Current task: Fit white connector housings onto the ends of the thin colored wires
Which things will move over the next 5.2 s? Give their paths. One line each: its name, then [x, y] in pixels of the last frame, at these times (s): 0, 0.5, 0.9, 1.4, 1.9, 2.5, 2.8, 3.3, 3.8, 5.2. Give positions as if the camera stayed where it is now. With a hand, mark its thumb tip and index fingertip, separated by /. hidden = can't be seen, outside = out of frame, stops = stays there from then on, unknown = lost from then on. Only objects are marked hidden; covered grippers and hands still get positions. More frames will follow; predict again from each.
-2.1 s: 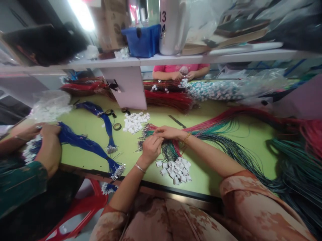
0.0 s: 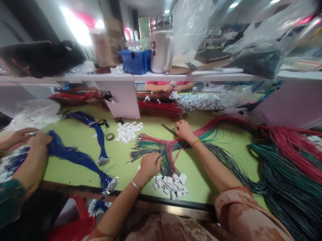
white connector housing: hidden hidden hidden [124, 137] [135, 142] [137, 144] [138, 144] [139, 146] [137, 147] [141, 145]
left hand: [162, 158]/[160, 161] [172, 169]/[168, 168] [132, 143]/[132, 143] [128, 137]/[126, 132] [135, 142]/[133, 138] [137, 143]/[136, 142] [138, 144]/[137, 142] [140, 144]/[139, 143] [138, 146]/[138, 145] [142, 144]/[141, 142]
right hand: [176, 129]/[176, 127] [150, 155]/[152, 152] [149, 152]/[150, 152] [150, 150]/[151, 151] [141, 144]/[143, 146] [142, 144]/[146, 148] [143, 143]/[147, 147] [142, 147]/[144, 150] [151, 141]/[151, 143] [144, 145]/[147, 147]

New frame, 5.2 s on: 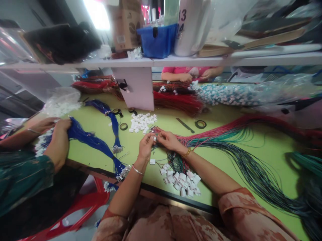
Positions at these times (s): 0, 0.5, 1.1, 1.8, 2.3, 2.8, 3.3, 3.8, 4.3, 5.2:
white connector housing: hidden hidden hidden hidden hidden hidden hidden hidden [138, 130] [150, 136]
left hand: [155, 137]/[154, 135] [152, 136]/[152, 135] [153, 136]/[153, 135] [151, 135]/[152, 135] [153, 136]/[155, 135] [160, 142]/[161, 141] [190, 181]/[192, 171] [147, 132]/[147, 132] [137, 126]/[137, 127] [150, 132]/[149, 133]
right hand: [157, 138]/[160, 141] [161, 131]/[163, 131] [163, 124]/[163, 125] [157, 137]/[162, 139] [156, 139]/[158, 141] [159, 135]/[163, 140] [160, 138]/[161, 139] [160, 138]/[161, 139] [148, 130]/[150, 132] [154, 135]/[154, 138]

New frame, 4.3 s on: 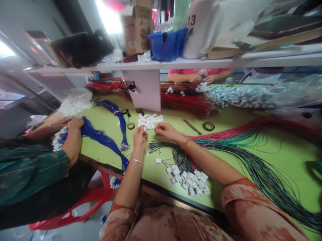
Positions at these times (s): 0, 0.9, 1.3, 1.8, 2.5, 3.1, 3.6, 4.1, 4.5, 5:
white connector housing: [145, 129] [156, 135] [155, 137] [154, 135] [158, 136] [159, 137] [159, 137] [159, 136] [160, 136] [163, 137]
left hand: [144, 125]/[144, 127] [156, 132]/[155, 133] [157, 134]/[156, 136] [154, 131]/[154, 133] [160, 132]/[159, 134] [160, 132]/[161, 133] [160, 133]/[160, 133] [158, 133]/[158, 132] [160, 134]/[161, 134] [165, 136]/[166, 135]
right hand: [155, 130]/[156, 132] [160, 135]/[160, 137] [159, 134]/[161, 138] [161, 133]/[162, 135] [163, 136]/[165, 139] [165, 131]/[165, 134] [174, 123]/[174, 125] [163, 131]/[163, 132] [165, 137]/[166, 138] [166, 134]/[168, 137]

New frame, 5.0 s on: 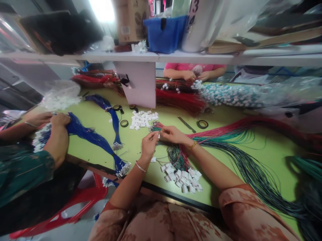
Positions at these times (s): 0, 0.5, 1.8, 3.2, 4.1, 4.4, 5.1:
left hand: [161, 135]/[161, 134] [163, 140]/[165, 137] [149, 131]/[148, 131] [149, 133]/[149, 133] [151, 132]/[152, 131] [152, 132]/[152, 131] [154, 132]/[153, 132]
right hand: [161, 132]/[163, 135] [160, 140]/[159, 142] [153, 134]/[157, 136] [155, 133]/[156, 135] [158, 134]/[160, 136] [159, 136]/[160, 137] [160, 126]/[162, 127]

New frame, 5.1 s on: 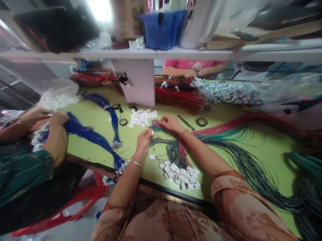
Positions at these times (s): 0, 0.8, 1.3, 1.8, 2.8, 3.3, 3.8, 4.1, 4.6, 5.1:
white connector housing: hidden hidden hidden hidden hidden [143, 127] [151, 131] [152, 133] [147, 135] [150, 132]
right hand: [159, 124]/[161, 125] [155, 126]/[157, 128] [158, 132]/[160, 135] [158, 134]/[160, 136] [157, 135]/[157, 133] [152, 130]/[154, 132] [158, 132]/[158, 133] [156, 135]/[156, 136] [158, 129]/[159, 129] [156, 127]/[158, 128]

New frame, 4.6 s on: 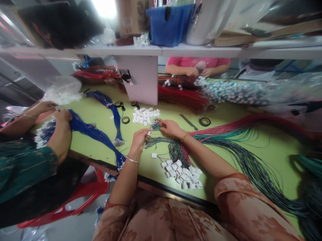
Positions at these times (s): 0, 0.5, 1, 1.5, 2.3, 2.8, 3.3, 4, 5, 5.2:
white connector housing: [149, 133] [152, 131] [151, 130] [155, 131] [154, 130] [155, 132] [154, 132] [158, 133] hidden hidden
left hand: [150, 132]/[151, 130] [153, 130]/[152, 129] [151, 129]/[151, 128] [155, 130]/[154, 129] [154, 129]/[154, 128] [155, 130]/[156, 129] [154, 129]/[154, 129] [158, 131]/[158, 130] [145, 128]/[148, 125] [147, 127]/[147, 126]
right hand: [161, 127]/[161, 128] [159, 125]/[160, 126] [157, 129]/[160, 132] [157, 131]/[161, 134] [163, 123]/[166, 125] [165, 117]/[166, 119] [159, 128]/[164, 131] [161, 134]/[163, 136] [162, 136]/[163, 137] [167, 129]/[168, 130]

